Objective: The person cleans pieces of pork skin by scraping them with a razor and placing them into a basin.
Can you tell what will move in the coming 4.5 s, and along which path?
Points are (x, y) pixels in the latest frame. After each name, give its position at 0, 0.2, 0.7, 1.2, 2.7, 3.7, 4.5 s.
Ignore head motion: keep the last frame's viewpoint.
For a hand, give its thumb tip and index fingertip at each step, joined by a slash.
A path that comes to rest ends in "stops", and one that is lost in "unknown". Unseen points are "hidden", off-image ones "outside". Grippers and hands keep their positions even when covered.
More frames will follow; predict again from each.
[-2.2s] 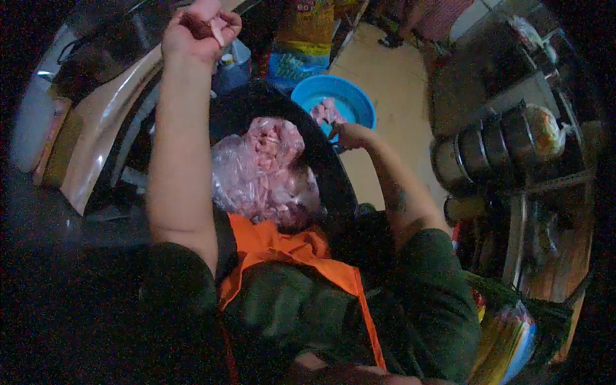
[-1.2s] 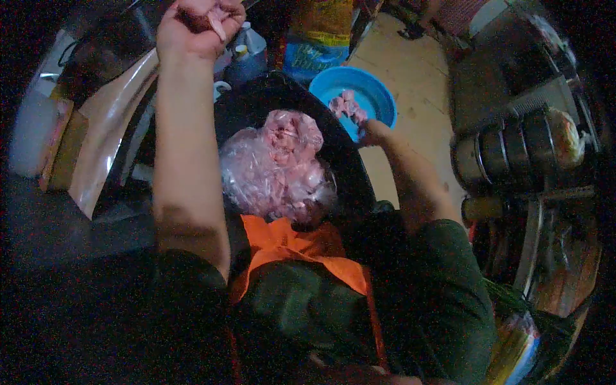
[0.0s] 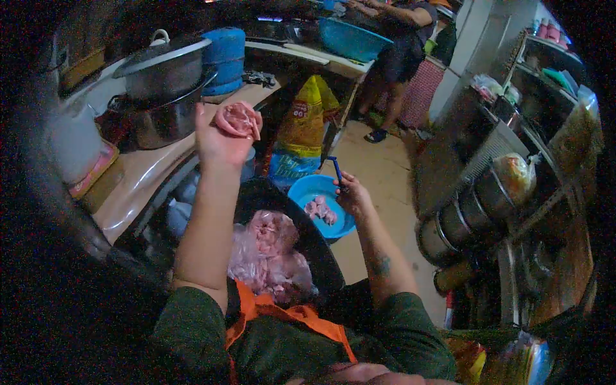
blue disposable razor: (336, 170) (334, 172) (328, 175) (327, 177) (293, 135) (267, 146) (296, 134)
pink pork piece with skin: (237, 119) (234, 120) (222, 124) (229, 121) (264, 130) (247, 129) (248, 126)
left hand: (217, 105)/(229, 111) (219, 110)/(227, 106) (206, 111)/(215, 111) (209, 112)/(222, 108) (245, 113)/(257, 114) (231, 116)/(239, 122) (235, 120)/(251, 119)
right hand: (342, 177)/(341, 170) (339, 178)/(336, 171) (336, 182)/(331, 177) (333, 184)/(329, 180) (304, 151)/(303, 136) (287, 161)/(282, 146) (307, 154)/(305, 138)

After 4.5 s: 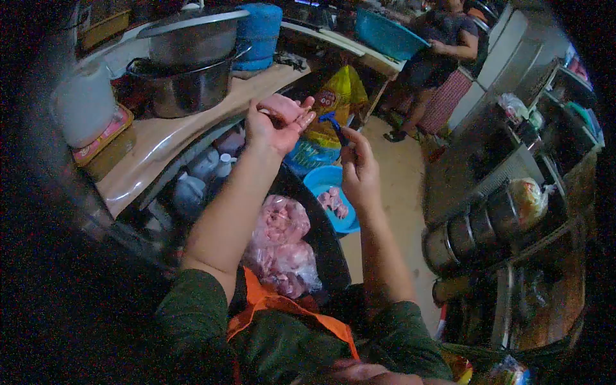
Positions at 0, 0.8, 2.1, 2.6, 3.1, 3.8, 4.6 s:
blue disposable razor: (335, 126) (357, 128) (372, 141) (383, 136) (360, 157) (370, 158) (377, 148)
pink pork piece with skin: (280, 108) (294, 114) (331, 142) (335, 150) (344, 155) (342, 159) (334, 147)
left hand: (266, 99)/(285, 102) (279, 97)/(309, 108) (338, 151)/(339, 131) (337, 124)/(349, 131) (338, 167)/(349, 147) (328, 171)/(349, 149) (322, 163)/(346, 138)
right hand: (344, 150)/(344, 132) (365, 145)/(363, 131) (380, 153)/(373, 140) (391, 152)/(386, 139) (386, 162)/(384, 152) (387, 166)/(387, 159) (388, 162)/(388, 158)

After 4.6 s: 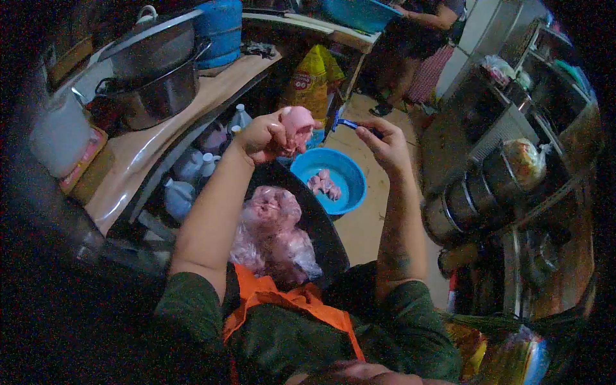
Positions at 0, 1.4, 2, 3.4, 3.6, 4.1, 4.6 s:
blue disposable razor: (346, 122) (303, 114) (297, 138) (326, 213) (326, 209) (331, 220) (314, 118)
pink pork piece with skin: (296, 128) (283, 106) (255, 98) (234, 101) (229, 100) (237, 102) (254, 106)
left hand: (284, 145)/(310, 117) (277, 97)/(287, 94) (241, 83)/(249, 81) (218, 83)/(226, 86) (215, 83)/(223, 85) (221, 88)/(227, 92) (242, 85)/(248, 95)
right hand: (357, 134)/(359, 131) (325, 138)/(320, 121) (314, 153)/(305, 138) (340, 215)/(340, 212) (338, 212)/(337, 210) (345, 228)/(342, 225) (326, 135)/(322, 121)

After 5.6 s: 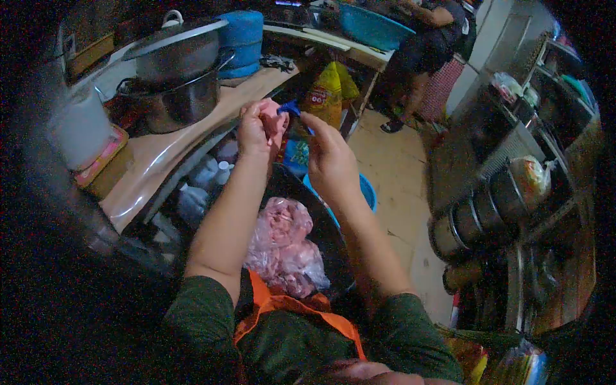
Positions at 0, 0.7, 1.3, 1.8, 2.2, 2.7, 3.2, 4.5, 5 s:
blue disposable razor: (291, 110) (293, 100) (281, 119) (269, 158) (342, 231) (343, 232) (350, 230) (340, 258) (339, 254)
pink pork piece with skin: (272, 120) (276, 117) (276, 114) (253, 114) (244, 112) (249, 120) (279, 197) (320, 196) (320, 196)
left hand: (264, 102)/(264, 104) (259, 89)/(273, 99) (267, 91)/(273, 98) (238, 91)/(245, 94) (229, 96)/(239, 96) (240, 107)/(250, 105) (290, 183)/(289, 189) (279, 239)/(278, 234) (279, 224)/(280, 214)
right hand: (309, 149)/(306, 120) (316, 129)/(308, 110) (307, 153)/(298, 136) (299, 169)/(289, 151) (345, 234)/(345, 230) (349, 233)/(351, 236) (364, 237)/(361, 231) (358, 256)/(350, 253) (358, 255)/(349, 252)

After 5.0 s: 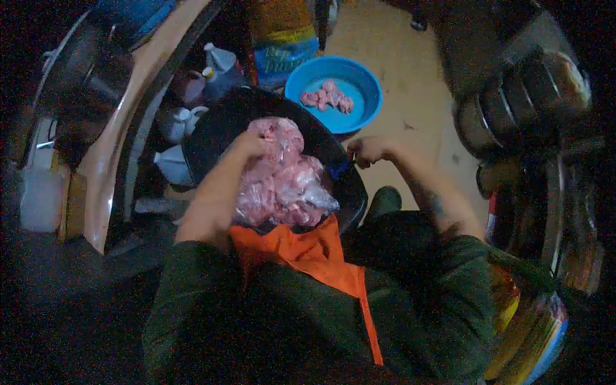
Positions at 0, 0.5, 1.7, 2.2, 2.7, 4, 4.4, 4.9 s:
blue disposable razor: (340, 167) (272, 68) (154, 57) (156, 61) (158, 92) (242, 86) (326, 112) (307, 110)
pink pork piece with skin: (264, 132) (167, 57) (178, 53) (170, 53) (166, 66) (143, 72) (116, 54) (100, 77)
left hand: (262, 149)/(261, 137) (148, 51)/(166, 43) (153, 39)/(172, 36) (148, 46)/(162, 45) (141, 56)/(157, 52) (123, 76)/(130, 77) (107, 46)/(116, 31) (90, 67)/(100, 55)
right hand: (364, 165)/(353, 162) (288, 76)/(287, 75) (191, 68)/(174, 57) (191, 78)/(178, 63) (191, 97)/(172, 82) (267, 83)/(258, 73) (333, 117)/(327, 114) (313, 112)/(312, 111)

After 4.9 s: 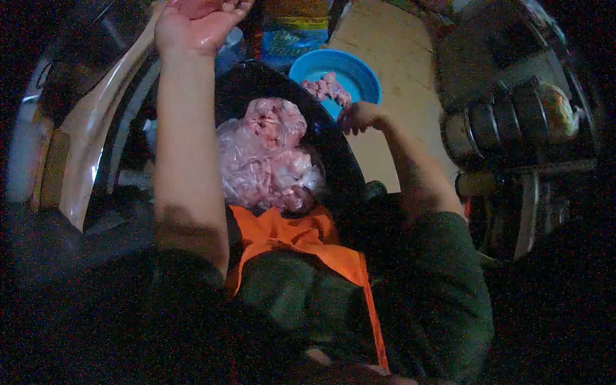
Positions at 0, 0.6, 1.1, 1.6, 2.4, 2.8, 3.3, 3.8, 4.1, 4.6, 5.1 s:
blue disposable razor: (342, 123) (336, 94) (348, 54) (358, 58) (339, 46) (319, 48) (346, 51) (332, 55) (331, 57) (334, 48) (335, 59)
pink pork piece with skin: (199, 6) (278, 19) (310, 40) (312, 37) (312, 40) (312, 45) (306, 45) (309, 45) (307, 45) (303, 42) (306, 47)
left hand: outside (252, 9)/(263, 3) (306, 16)/(306, 14) (319, 17)/(310, 13) (314, 15)/(308, 12) (313, 20)/(310, 17) (299, 19)/(313, 15) (296, 19)/(312, 16) (295, 16)/(312, 18) (294, 23)/(310, 16) (299, 28)/(313, 17)
right hand: (347, 127)/(345, 125) (354, 107)/(347, 96) (365, 74)/(362, 61) (378, 78)/(372, 64) (370, 82)/(362, 62) (364, 77)/(358, 59) (365, 81)/(358, 57) (362, 84)/(357, 63) (364, 85)/(359, 64) (367, 87)/(357, 61) (356, 81)/(350, 65)

